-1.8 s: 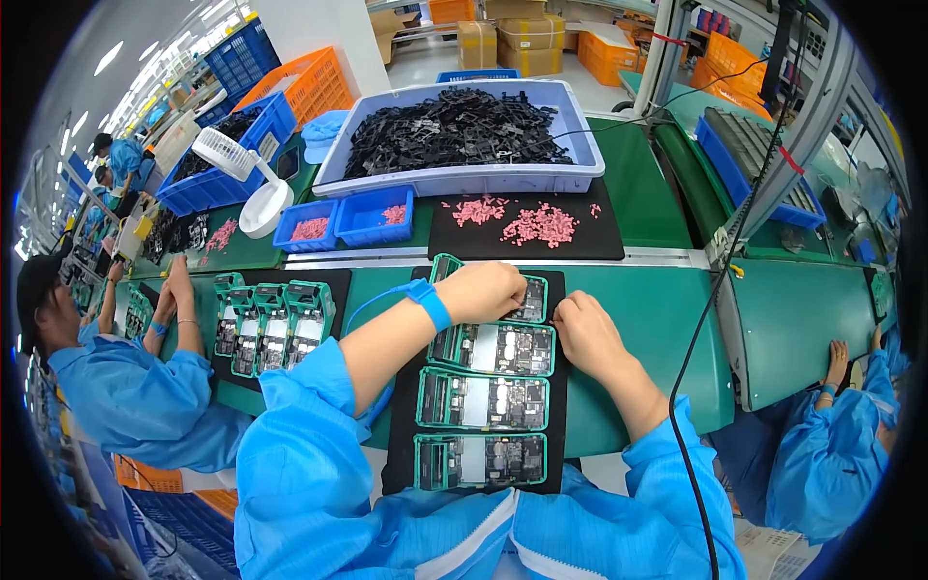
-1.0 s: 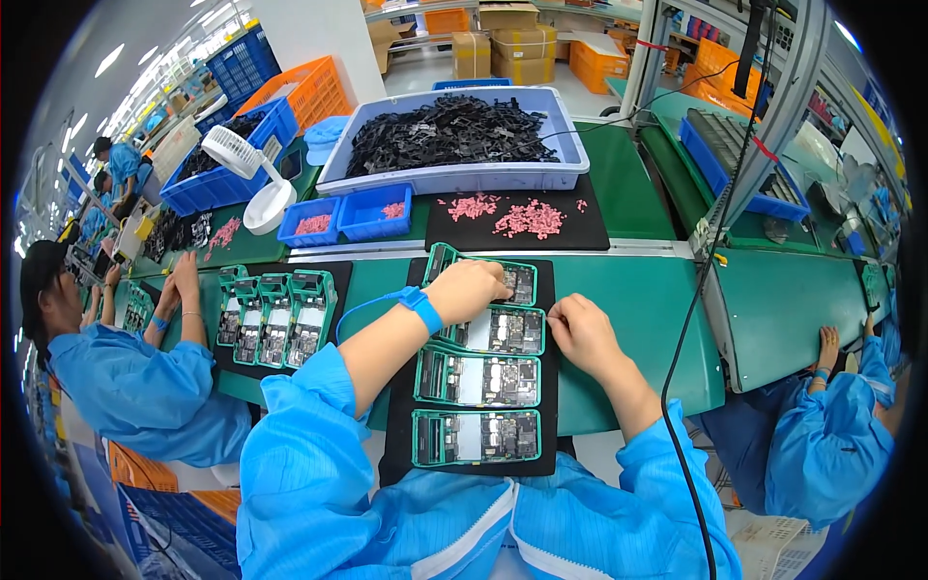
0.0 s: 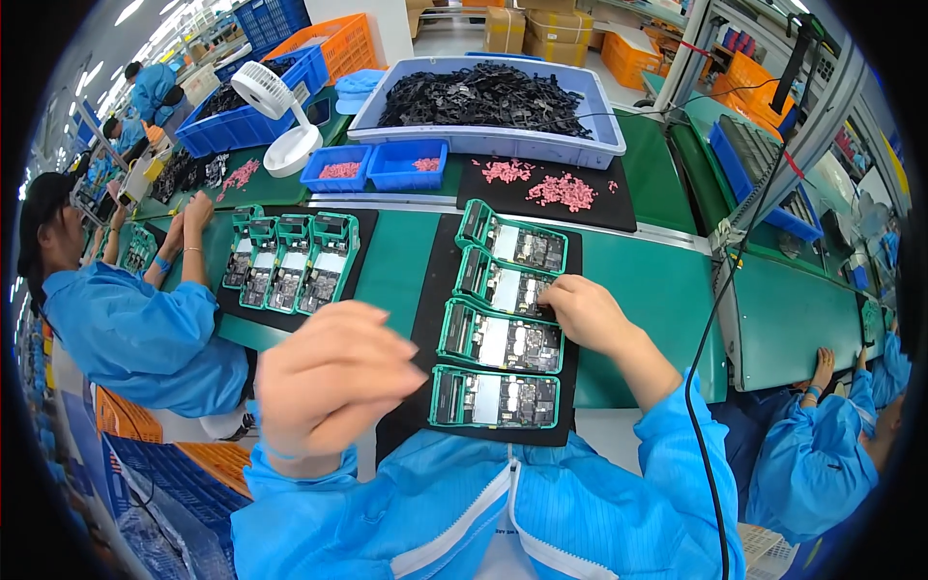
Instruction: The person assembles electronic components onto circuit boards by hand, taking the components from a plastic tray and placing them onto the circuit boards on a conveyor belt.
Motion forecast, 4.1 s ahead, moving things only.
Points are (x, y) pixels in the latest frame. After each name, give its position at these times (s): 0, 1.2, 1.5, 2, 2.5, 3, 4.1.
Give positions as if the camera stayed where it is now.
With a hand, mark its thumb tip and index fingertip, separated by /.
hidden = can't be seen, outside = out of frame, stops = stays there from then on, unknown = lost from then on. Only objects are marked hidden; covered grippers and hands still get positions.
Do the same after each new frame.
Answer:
black tray with four green circuit-board housings: (500, 322) (522, 324) (528, 332) (710, 326) (708, 318) (719, 318) (719, 318)
black tray with four green circuit-board housings: (290, 267) (309, 270) (288, 282) (313, 278) (375, 300) (450, 320) (501, 317)
left hand: (401, 395)/(408, 381) (263, 239)/(239, 234) (245, 244)/(229, 245) (261, 249)/(243, 251) (286, 358)/(292, 348) (420, 424)/(425, 407) (367, 355)/(368, 353)
right hand: (557, 311)/(549, 307) (582, 257)/(591, 252) (606, 285)/(620, 274) (770, 350)/(775, 354) (743, 346)/(769, 351) (662, 361)/(685, 345) (561, 201)/(563, 202)

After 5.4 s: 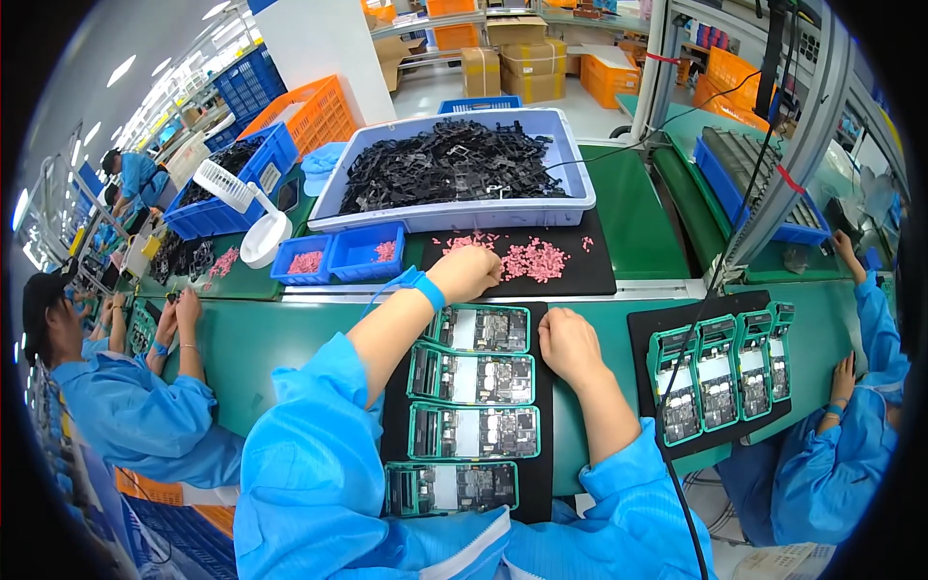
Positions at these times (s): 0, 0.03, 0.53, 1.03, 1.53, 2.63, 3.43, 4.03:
left hand: (492, 283)/(491, 280) (494, 288)/(493, 285) (498, 309)/(496, 308) (493, 323)/(493, 322) (499, 318)/(505, 314) (489, 277)/(489, 277) (492, 303)/(489, 299) (513, 404)/(504, 402)
right hand: (547, 328)/(549, 329) (546, 328)/(549, 328) (544, 327)/(546, 327) (536, 332)/(538, 331) (520, 357)/(525, 358) (523, 289)/(521, 284) (549, 317)/(552, 316) (553, 396)/(554, 395)

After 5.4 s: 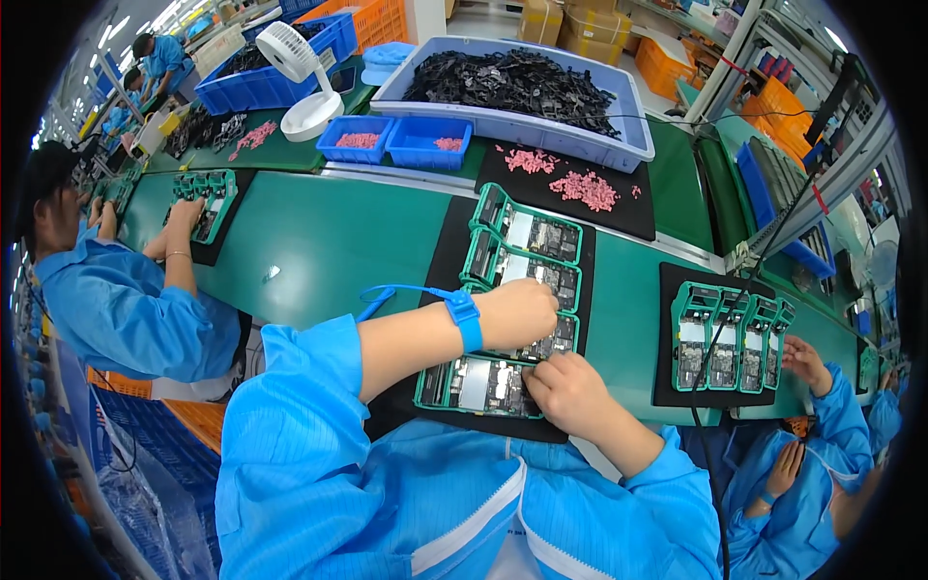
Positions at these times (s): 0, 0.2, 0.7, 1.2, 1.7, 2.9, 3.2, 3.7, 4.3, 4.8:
left hand: (531, 330)/(534, 323) (545, 286)/(547, 284) (511, 179)/(503, 174) (502, 188)/(498, 186) (496, 181)/(491, 180) (541, 251)/(540, 250) (538, 249)/(542, 249) (530, 249)/(551, 245) (449, 392)/(456, 311) (465, 418)/(478, 336)
right hand: (536, 394)/(533, 380) (543, 387)/(536, 376) (547, 200)/(549, 199) (539, 183)/(541, 179) (593, 260)/(595, 262) (579, 271)/(581, 269) (581, 270)/(584, 270) (571, 290)/(573, 288) (560, 299)/(561, 298) (587, 302)/(571, 286)

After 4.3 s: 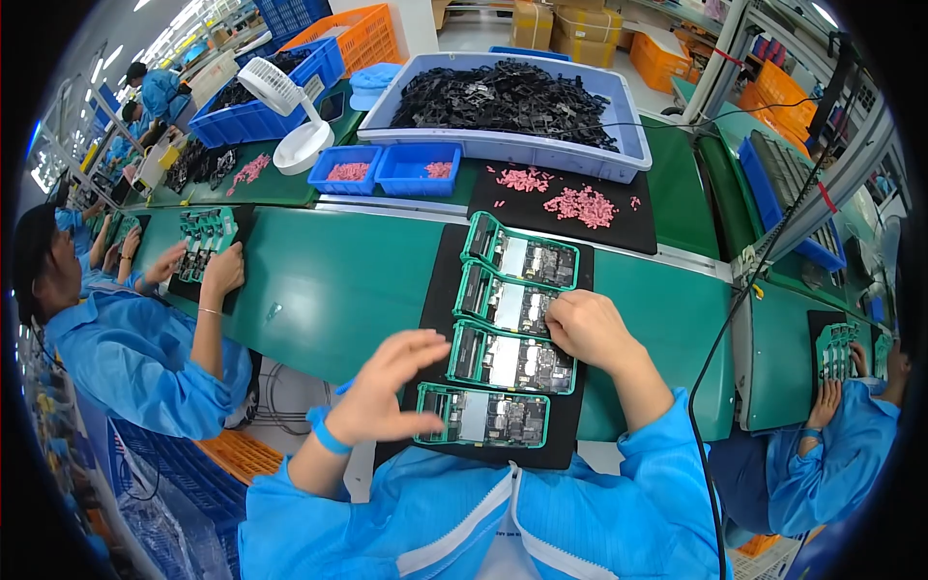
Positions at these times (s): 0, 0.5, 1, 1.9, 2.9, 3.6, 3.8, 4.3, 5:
black tray with four green circuit-board housings: (503, 341) (503, 341) (518, 337) (720, 378) (724, 361) stops
black tray with four green circuit-board housings: (209, 246) (209, 246) (209, 246) (313, 266) (477, 349) (504, 343) stops
left hand: (444, 425)/(446, 347) (465, 446)/(470, 370) (476, 444)/(476, 365) (264, 242)/(250, 241) (392, 429)/(403, 428) (405, 461)/(421, 454) (366, 411)/(379, 397) (497, 222)/(493, 204) (508, 235)/(511, 222)
right hand: (557, 322)/(558, 321) (585, 324)/(567, 309) (569, 258)/(590, 244) (774, 403)/(781, 410) (618, 364)/(648, 337) (545, 219)/(544, 214) (509, 209)/(508, 204) (541, 223)/(544, 224) (558, 282)/(562, 281)

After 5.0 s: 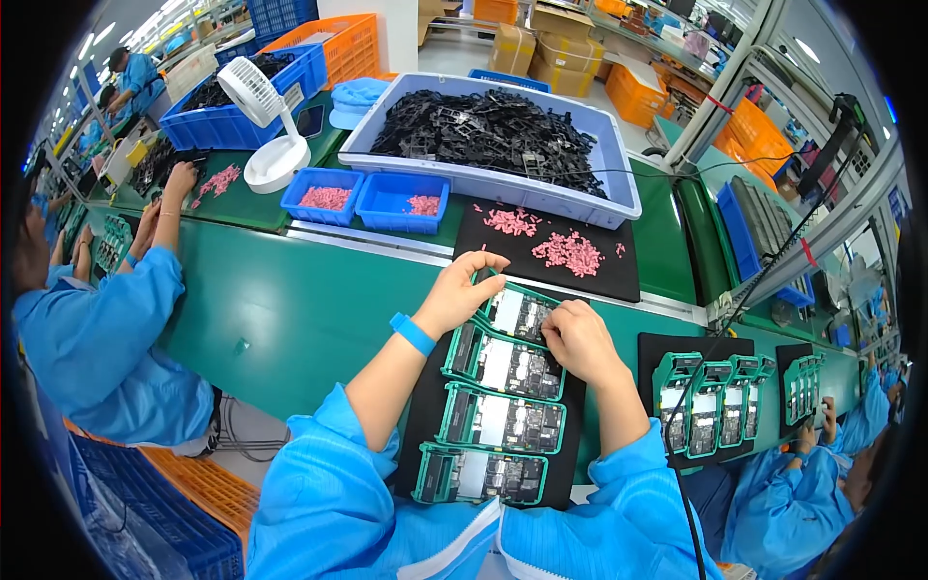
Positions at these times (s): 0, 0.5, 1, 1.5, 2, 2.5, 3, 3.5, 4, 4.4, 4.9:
left hand: (503, 281)/(505, 267) (503, 279)/(506, 267) (491, 306)/(499, 270) (554, 268)/(556, 263) (559, 273)/(557, 270) (556, 274)/(553, 273) (549, 282)/(548, 281) (535, 299)/(532, 296) (531, 308)/(530, 307) (537, 306)/(538, 301) (546, 306)/(547, 304)
right hand: (550, 330)/(554, 330) (565, 342)/(550, 333) (596, 280)/(595, 274) (577, 279)/(580, 275) (587, 282)/(589, 278) (576, 279)/(581, 278) (581, 281)/(584, 278) (589, 276)/(590, 275) (580, 276)/(584, 277) (577, 312)/(580, 313) (585, 340)/(590, 338)

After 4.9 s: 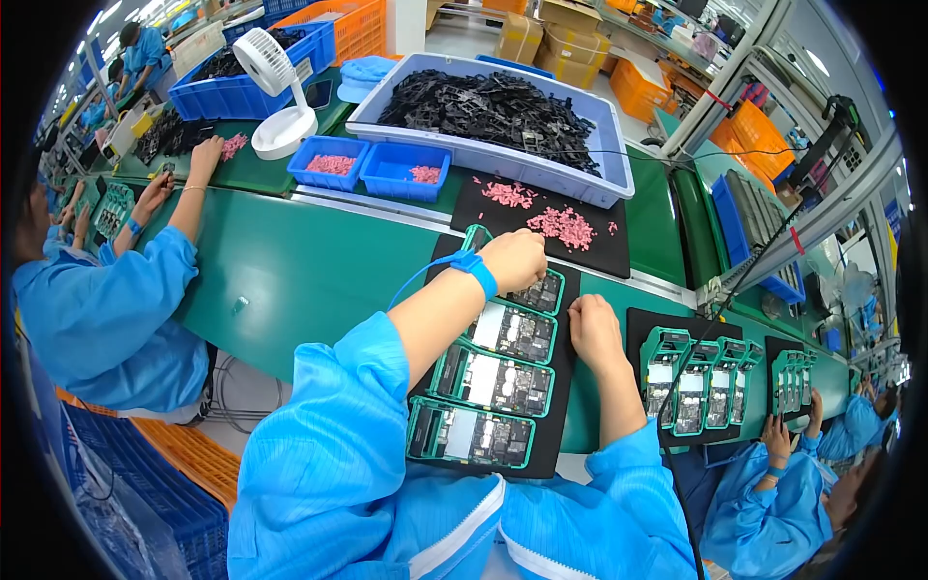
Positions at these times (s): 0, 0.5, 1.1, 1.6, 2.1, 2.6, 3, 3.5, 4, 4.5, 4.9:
left hand: (535, 276)/(537, 274) (534, 275)/(539, 274) (527, 268)/(532, 265) (533, 236)/(533, 233) (525, 238)/(525, 235) (520, 236)/(520, 232) (524, 259)/(523, 256) (518, 363)/(513, 360) (527, 381)/(525, 376) (508, 373)/(507, 369) (501, 337)/(503, 331)
right hand: (573, 311)/(577, 309) (543, 319)/(545, 316) (545, 334)/(539, 327) (568, 257)/(572, 255) (576, 265)/(580, 267) (564, 297)/(569, 300) (562, 298)/(565, 297) (569, 298)/(569, 295) (589, 329)/(590, 330) (537, 410)/(539, 407) (518, 424)/(519, 421)

